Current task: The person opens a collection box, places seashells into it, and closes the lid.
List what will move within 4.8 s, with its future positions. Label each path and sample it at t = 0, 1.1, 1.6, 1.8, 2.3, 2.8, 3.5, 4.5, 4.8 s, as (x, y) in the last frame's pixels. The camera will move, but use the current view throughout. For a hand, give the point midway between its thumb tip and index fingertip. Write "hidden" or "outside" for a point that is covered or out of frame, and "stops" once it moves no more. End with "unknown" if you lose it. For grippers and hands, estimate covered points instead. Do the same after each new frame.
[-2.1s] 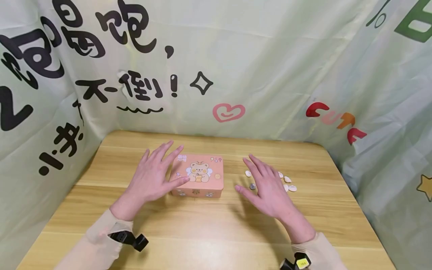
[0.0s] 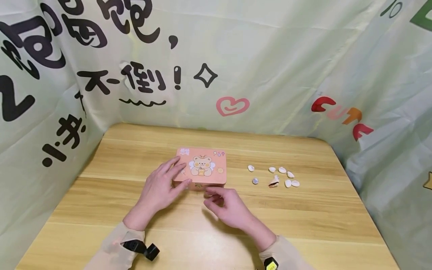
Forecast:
left hand: (193, 172) (194, 175) (194, 175) (194, 175) (194, 175) (194, 174) (193, 168) (188, 158) (188, 157)
right hand: (209, 197) (205, 196) (204, 193) (202, 194) (201, 193) (201, 192) (202, 187) (224, 176) (238, 166)

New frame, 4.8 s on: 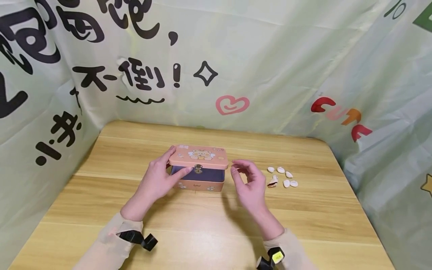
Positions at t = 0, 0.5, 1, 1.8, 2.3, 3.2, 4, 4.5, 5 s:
pink tin box with hinged lid: (198, 168) (198, 167) (198, 167) (198, 164) (198, 161) (199, 155) stops
left hand: (186, 157) (186, 156) (185, 153) (185, 146) (185, 145) (190, 135) stops
right hand: (238, 166) (228, 165) (228, 160) (228, 152) (226, 148) (224, 137) stops

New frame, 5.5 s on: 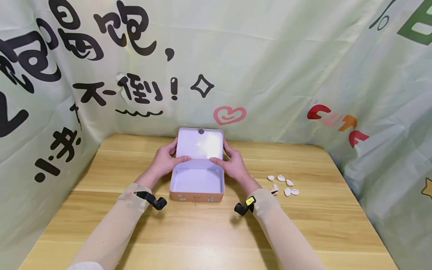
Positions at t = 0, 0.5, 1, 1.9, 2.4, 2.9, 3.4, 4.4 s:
right hand: (222, 148) (222, 149) (222, 150) (222, 150) (222, 150) (231, 153) (241, 162) (256, 177)

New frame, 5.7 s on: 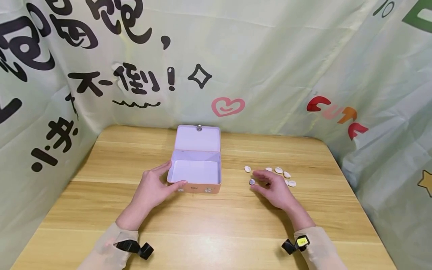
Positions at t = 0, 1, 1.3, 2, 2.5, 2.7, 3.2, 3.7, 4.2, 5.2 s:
small round gray seashell: (252, 181) (250, 182) (250, 182) (251, 176) (251, 173) (249, 171) (242, 165) (228, 161) (212, 162) (195, 164)
right hand: (257, 181) (256, 184) (254, 185) (253, 177) (253, 173) (252, 172) (245, 167) (231, 163) (215, 164) (199, 167)

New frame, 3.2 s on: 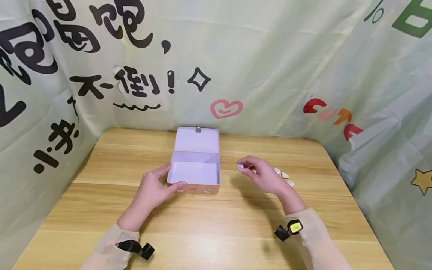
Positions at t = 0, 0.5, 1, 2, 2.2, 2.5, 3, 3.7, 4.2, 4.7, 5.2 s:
small round gray seashell: (240, 166) (227, 162) (211, 163) (195, 165) (194, 167) (190, 169) stops
right hand: (244, 167) (229, 164) (214, 165) (198, 168) (197, 169) (196, 170) (199, 168) (219, 162) (239, 159) (250, 162) (251, 170)

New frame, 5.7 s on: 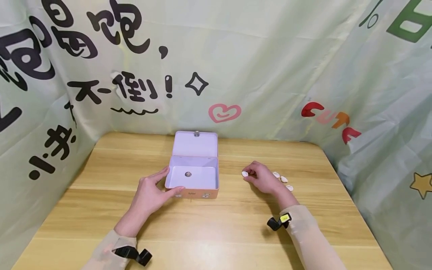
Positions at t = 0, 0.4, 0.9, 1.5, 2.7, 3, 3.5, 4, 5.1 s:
small white seashell: (245, 174) (246, 171) (245, 168) (239, 162) (213, 159) (206, 161) (197, 163) (191, 167) hidden
right hand: (249, 176) (250, 173) (248, 170) (243, 164) (218, 162) (210, 164) (201, 167) (195, 172) (203, 169)

